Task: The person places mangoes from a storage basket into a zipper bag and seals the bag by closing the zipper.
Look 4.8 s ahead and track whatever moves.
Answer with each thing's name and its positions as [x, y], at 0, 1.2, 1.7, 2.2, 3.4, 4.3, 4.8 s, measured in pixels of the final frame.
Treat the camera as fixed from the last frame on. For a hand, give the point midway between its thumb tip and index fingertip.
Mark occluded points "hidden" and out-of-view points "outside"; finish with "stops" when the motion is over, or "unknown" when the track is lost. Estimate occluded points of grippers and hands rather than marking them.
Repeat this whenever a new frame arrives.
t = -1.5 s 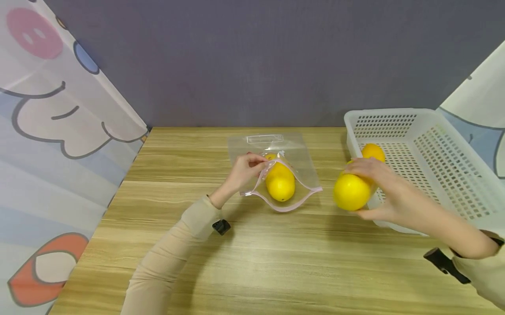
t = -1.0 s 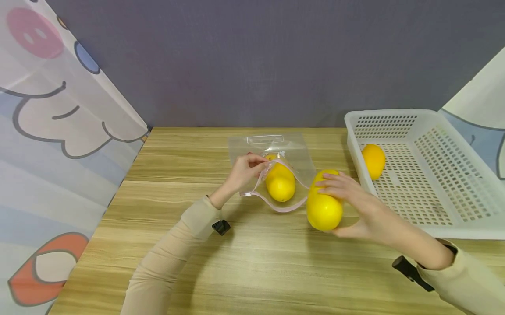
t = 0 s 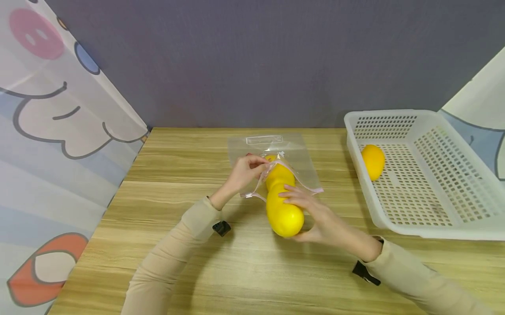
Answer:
yellow mango: [279, 175] [285, 168] [287, 165] [288, 164] stops
yellow mango: [285, 210] [281, 198] [279, 192] [276, 189] [267, 177] [268, 172] [270, 173]
right hand: [286, 224] [284, 209] [280, 203] [279, 203] [276, 188] [277, 194] [284, 205]

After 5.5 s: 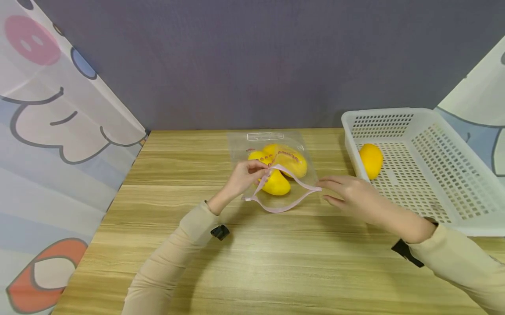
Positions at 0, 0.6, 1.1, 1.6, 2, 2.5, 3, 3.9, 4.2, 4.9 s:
right hand: [322, 192] [349, 175] [363, 158] [370, 152] [372, 151] [379, 147] [378, 147] [374, 150] stops

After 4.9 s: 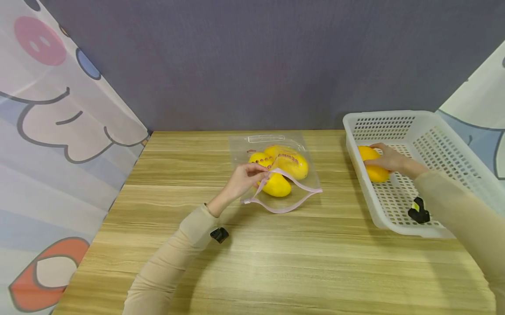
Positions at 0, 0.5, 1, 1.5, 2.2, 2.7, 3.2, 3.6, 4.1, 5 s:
orange-yellow mango: [374, 164] [378, 161] [382, 155] [380, 152] [369, 150] [350, 159] [330, 171] [316, 177] [301, 190] [281, 202]
right hand: [372, 154] [378, 150] [384, 144] [383, 140] [371, 140] [350, 153] [328, 168] [316, 178] [300, 194] [280, 206]

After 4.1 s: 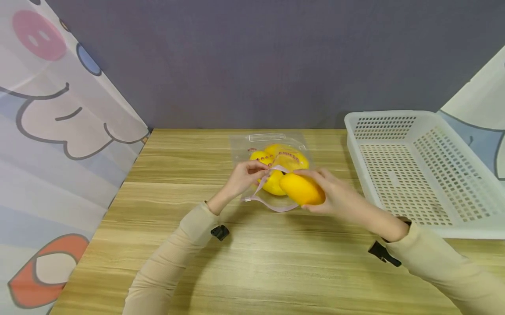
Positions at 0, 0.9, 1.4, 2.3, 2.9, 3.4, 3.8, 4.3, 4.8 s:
yellow mango: [270, 173] [270, 173] [270, 173] [266, 168] [261, 163] [258, 159] stops
orange-yellow mango: [302, 189] [282, 201] [277, 199] [277, 194] [278, 192] [279, 186] [279, 184] stops
right hand: [301, 193] [281, 204] [275, 204] [275, 202] [278, 199] [281, 190] [278, 189] [278, 187] [281, 194]

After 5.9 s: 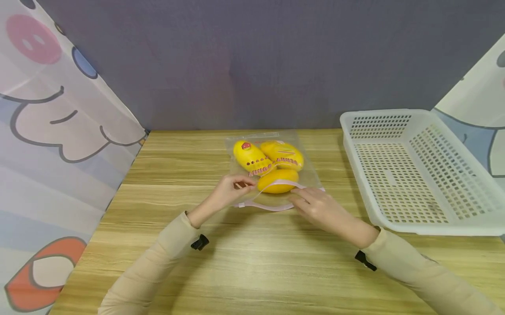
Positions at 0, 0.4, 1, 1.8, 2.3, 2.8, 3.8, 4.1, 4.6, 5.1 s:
left hand: [253, 188] [238, 194] [227, 200] [230, 210] [232, 210] [234, 209] [230, 208] [227, 207] [223, 206] [215, 204]
right hand: [293, 204] [291, 204] [275, 206] [253, 208] [243, 208] [239, 207] [252, 202] [263, 200] [278, 200] [300, 200]

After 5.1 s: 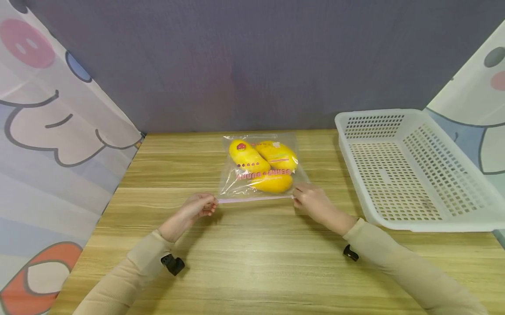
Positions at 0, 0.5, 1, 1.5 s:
right hand: [297, 200] [314, 202] stops

